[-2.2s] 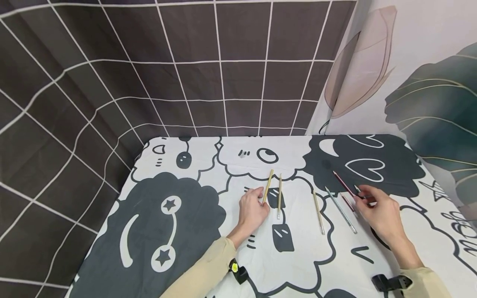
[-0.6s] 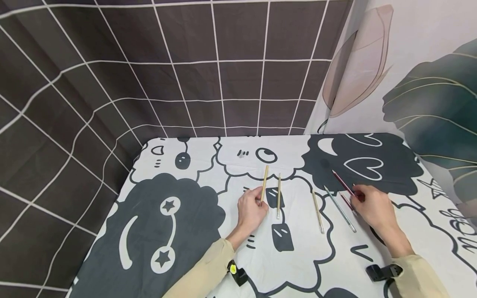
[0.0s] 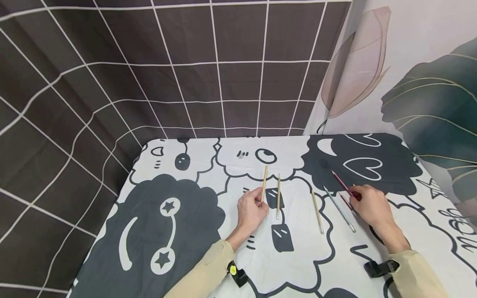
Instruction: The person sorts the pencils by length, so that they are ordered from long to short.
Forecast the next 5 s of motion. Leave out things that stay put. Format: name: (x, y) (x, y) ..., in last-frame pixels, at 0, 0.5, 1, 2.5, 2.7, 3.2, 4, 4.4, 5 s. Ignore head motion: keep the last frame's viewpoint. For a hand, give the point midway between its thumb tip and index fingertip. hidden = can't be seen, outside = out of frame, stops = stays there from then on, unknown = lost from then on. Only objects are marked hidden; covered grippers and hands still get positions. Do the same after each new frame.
long gold pencil: (263, 193) (262, 192) (258, 192) (245, 191) (243, 191) (237, 192) (231, 195) (229, 196) (227, 198)
long red pencil: (348, 191) (349, 191) (348, 191) (314, 195) (307, 195) (287, 195) (268, 197) (262, 199) (252, 200)
left hand: (266, 197) (264, 196) (261, 195) (247, 194) (245, 194) (239, 194) (234, 195) (232, 196) (230, 198)
right hand: (357, 195) (358, 196) (357, 194) (320, 195) (311, 195) (293, 195) (273, 197) (267, 199) (257, 200)

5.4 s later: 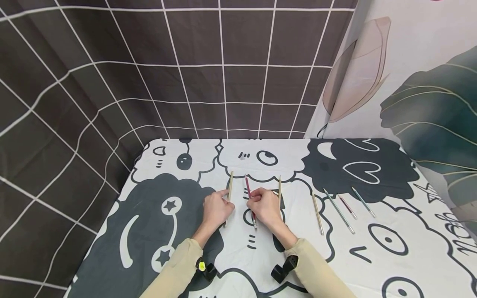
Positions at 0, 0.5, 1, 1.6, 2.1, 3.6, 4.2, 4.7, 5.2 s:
long red pencil: (250, 201) (250, 201) (247, 201) (245, 201) (241, 201) stops
right hand: (255, 201) (253, 201) (251, 201) (249, 201) (246, 201) (241, 199) stops

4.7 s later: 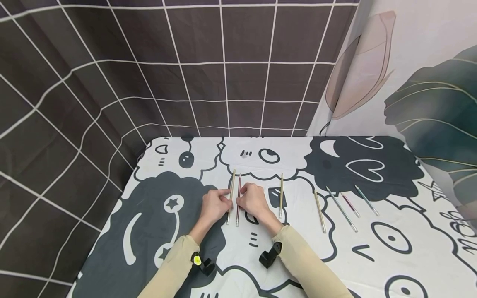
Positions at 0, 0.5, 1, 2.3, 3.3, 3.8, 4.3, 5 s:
long red pencil: (238, 199) (240, 199) (248, 197) stops
left hand: (232, 197) (232, 196) (236, 193) (259, 199) (275, 198) (279, 199) (280, 199) (282, 197)
right hand: (243, 198) (244, 196) (248, 193) (278, 193) (308, 192) (323, 188) (338, 190) (355, 192)

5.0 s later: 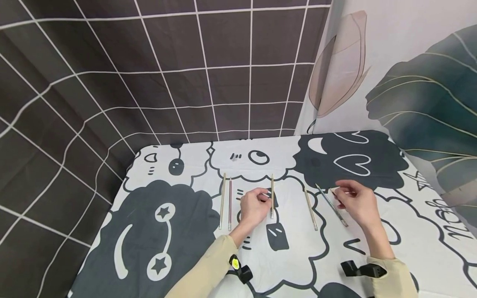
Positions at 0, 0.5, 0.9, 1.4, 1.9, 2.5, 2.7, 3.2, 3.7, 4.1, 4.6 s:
right hand: (343, 188) (355, 188) (353, 190) (349, 192) (347, 196) (345, 197) (344, 199) (342, 202) (339, 203) stops

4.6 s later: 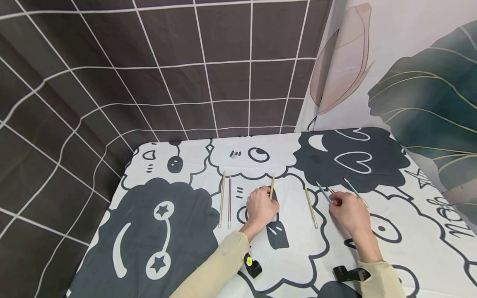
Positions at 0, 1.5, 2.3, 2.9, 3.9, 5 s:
medium gold pencil: (271, 195) (270, 195) (267, 195) (260, 195) (248, 198) (239, 201)
long teal pencil: (331, 202) (322, 200) (314, 201) (303, 198) (278, 202) (255, 207)
left hand: (274, 197) (274, 195) (272, 196) (265, 196) (252, 199) (243, 204)
right hand: (339, 204) (329, 199) (320, 198) (308, 197) (283, 200) (259, 206)

